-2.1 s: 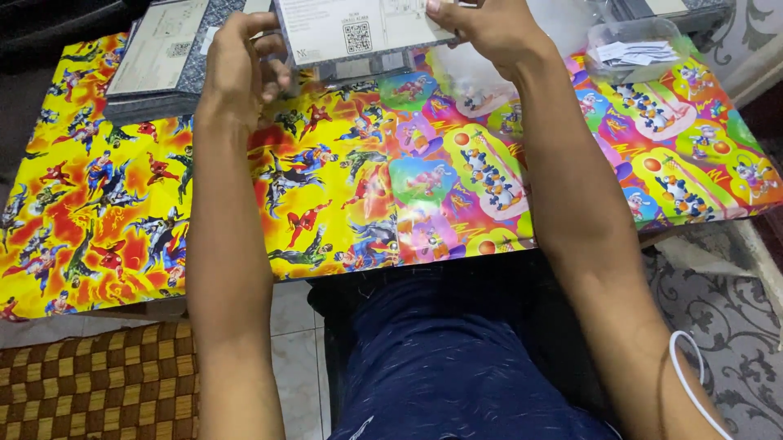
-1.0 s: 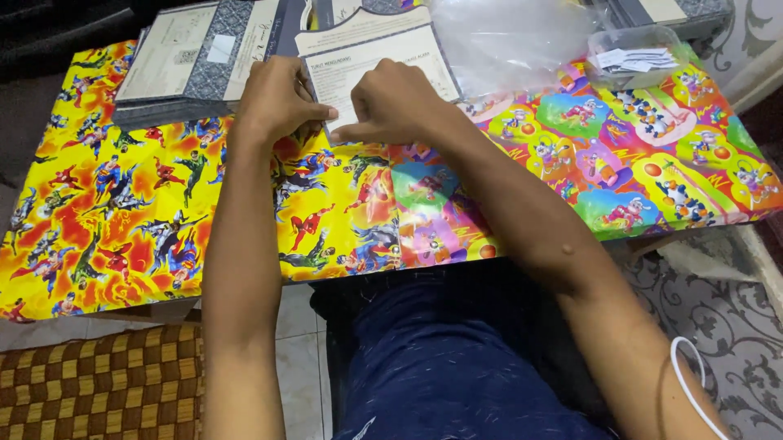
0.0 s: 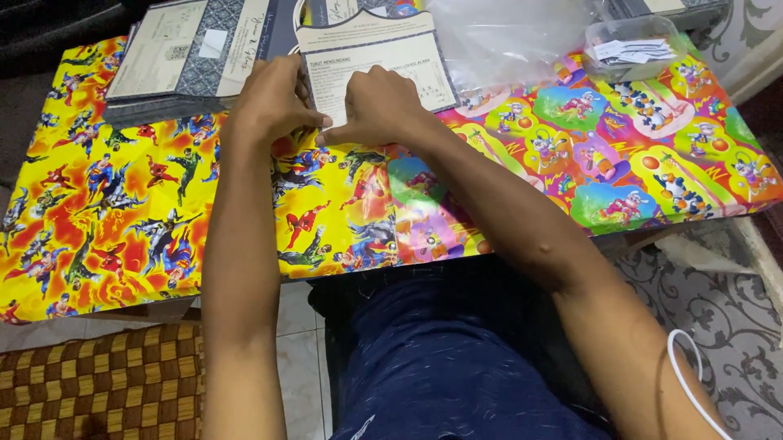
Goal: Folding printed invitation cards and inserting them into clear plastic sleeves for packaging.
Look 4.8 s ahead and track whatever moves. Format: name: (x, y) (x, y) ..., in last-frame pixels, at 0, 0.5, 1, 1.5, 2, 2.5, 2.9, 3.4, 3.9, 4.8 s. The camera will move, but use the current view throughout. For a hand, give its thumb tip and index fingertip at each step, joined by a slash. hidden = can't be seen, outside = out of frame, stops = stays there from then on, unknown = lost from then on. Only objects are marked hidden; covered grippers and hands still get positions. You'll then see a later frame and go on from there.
left hand: (322, 125)/(310, 88) (326, 126)/(316, 82) (325, 127)/(317, 76) (325, 128)/(316, 80) (324, 129)/(314, 83) (324, 128)/(318, 78) stops
right hand: (315, 140)/(362, 130) (327, 138)/(370, 113) (355, 132)/(394, 115) (397, 124)/(425, 106) (441, 113)/(457, 96) (455, 110)/(464, 93) (409, 104)/(445, 99) (353, 130)/(412, 119) (342, 138)/(400, 124) (340, 139)/(396, 122)

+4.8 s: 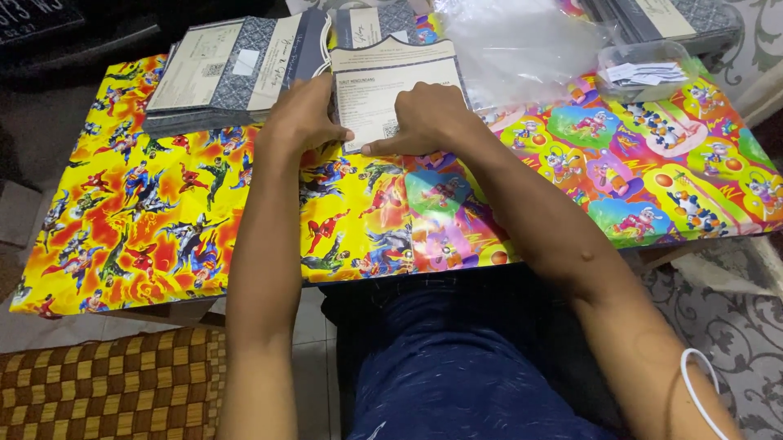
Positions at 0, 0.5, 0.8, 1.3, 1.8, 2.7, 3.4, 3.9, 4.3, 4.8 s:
cream and navy invitation card: (399, 95) (399, 96) (398, 96) (402, 98) (402, 96) (400, 99) (398, 97) (403, 110) stops
left hand: (347, 142)/(345, 92) (347, 142)/(344, 93) (347, 143)/(345, 94) (347, 143)/(344, 99) (346, 143)/(345, 97) (346, 143)/(342, 98) (346, 144)/(343, 100) (348, 153)/(345, 117) (352, 83)/(349, 91) (346, 80)/(350, 86)
right hand: (361, 152)/(414, 137) (355, 150)/(414, 137) (349, 148)/(411, 136) (339, 148)/(400, 140) (335, 148)/(395, 140) (399, 147)/(442, 121) (469, 132)/(502, 104) (404, 98)/(392, 32) (400, 87)/(396, 77) (386, 96)/(396, 89)

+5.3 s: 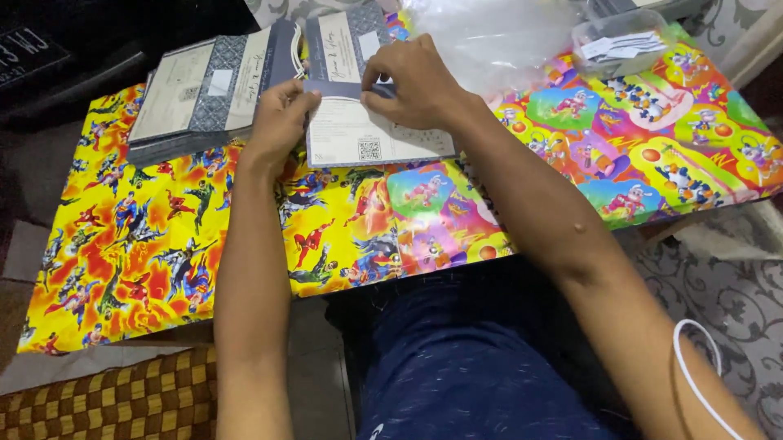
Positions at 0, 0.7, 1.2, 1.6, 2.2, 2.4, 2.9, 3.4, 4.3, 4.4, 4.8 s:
cream and navy invitation card: (378, 123) (383, 125) (382, 126) (388, 128) (386, 128) (386, 125) (387, 132) (389, 127) (390, 130) stops
left hand: (319, 94)/(324, 98) (322, 97)/(327, 101) (325, 100)/(329, 104) (330, 102)/(337, 101) (330, 103)/(334, 96) (330, 103)/(333, 95) (320, 104)/(321, 109) (328, 112)/(325, 109) (328, 113)/(326, 112) (327, 113)/(327, 111) (328, 120)/(329, 114)
right hand: (362, 96)/(369, 96) (362, 101)/(367, 87) (364, 105)/(368, 85) (369, 104)/(372, 86) (367, 103)/(368, 83) (363, 93)/(362, 76) (332, 100)/(343, 100) (345, 107)/(348, 101) (337, 108)/(346, 103) (338, 106)/(348, 102) (336, 112)/(340, 108)

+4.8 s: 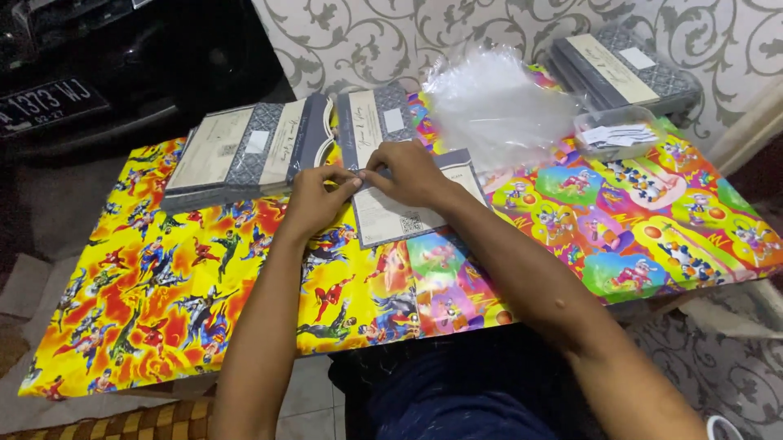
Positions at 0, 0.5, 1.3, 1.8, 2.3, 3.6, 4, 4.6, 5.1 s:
cream and navy invitation card: (417, 197) (413, 203) (417, 206) (415, 206) (415, 206) (390, 227) stops
left hand: (358, 184)/(359, 178) (356, 192)/(354, 185) (356, 225)/(355, 197) (354, 225)/(353, 193) (354, 223)/(351, 192) (359, 215)/(347, 206) stops
right hand: (363, 175)/(367, 172) (372, 197)/(377, 185) (368, 251)/(385, 235) (439, 233)/(452, 219) (489, 223)/(499, 210) (363, 177)/(378, 169) (339, 181)/(363, 170) (359, 186)/(379, 172) (419, 198)/(442, 181)

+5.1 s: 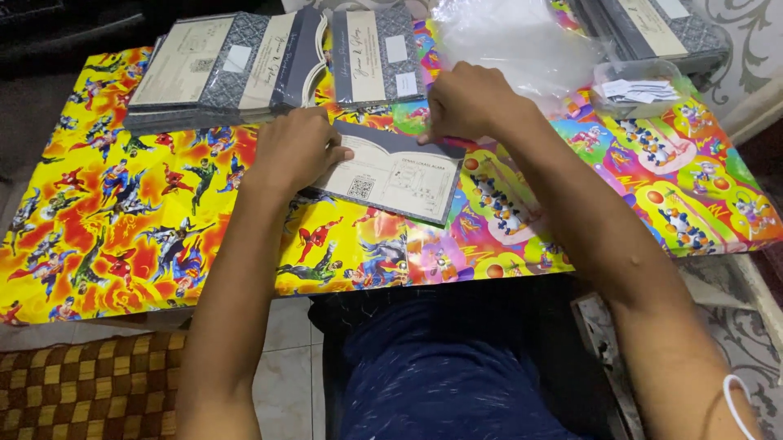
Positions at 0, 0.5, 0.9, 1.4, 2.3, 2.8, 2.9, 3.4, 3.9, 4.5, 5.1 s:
right hand: (418, 142)/(445, 125) (476, 146)/(495, 140) (396, 124)/(420, 112) (330, 115)/(356, 111) (330, 113)/(355, 107) (339, 117)/(367, 108) (343, 120)/(374, 111) (378, 134)/(406, 116) (453, 148)/(480, 132) (453, 114)/(486, 111) (333, 110)/(363, 97)

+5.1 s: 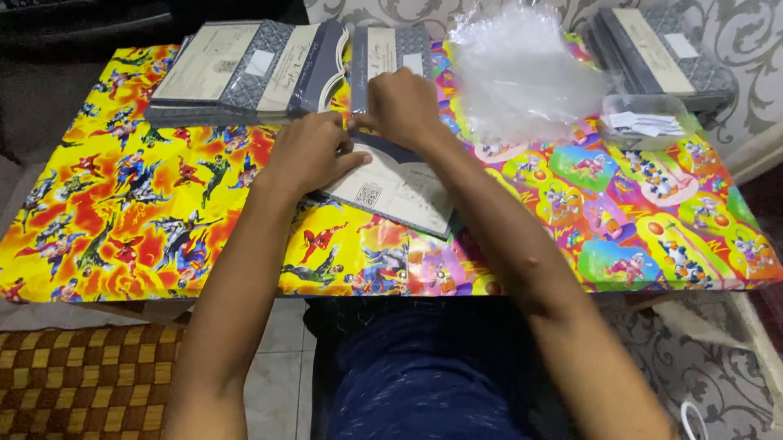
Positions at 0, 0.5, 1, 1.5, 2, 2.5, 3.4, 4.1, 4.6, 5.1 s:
cream and navy invitation card: (389, 185) (390, 184) (394, 182) (403, 183) (405, 158) (397, 147) (395, 156) stops
left hand: (370, 160)/(349, 150) (371, 160)/(349, 150) (375, 155)/(350, 147) (403, 147)/(401, 127) (399, 127)/(382, 114) (383, 173)/(362, 155) (343, 170)/(348, 147) (342, 172)/(344, 145) (343, 173)/(343, 147) (350, 176)/(342, 142)
right hand: (347, 120)/(377, 109) (362, 138)/(396, 122) (469, 167)/(489, 149) (435, 173)/(446, 154) (436, 128)/(447, 118) (450, 149)/(448, 146) (340, 193)/(380, 180) (330, 200)/(371, 179) (351, 196)/(386, 179) (397, 184)/(442, 165)

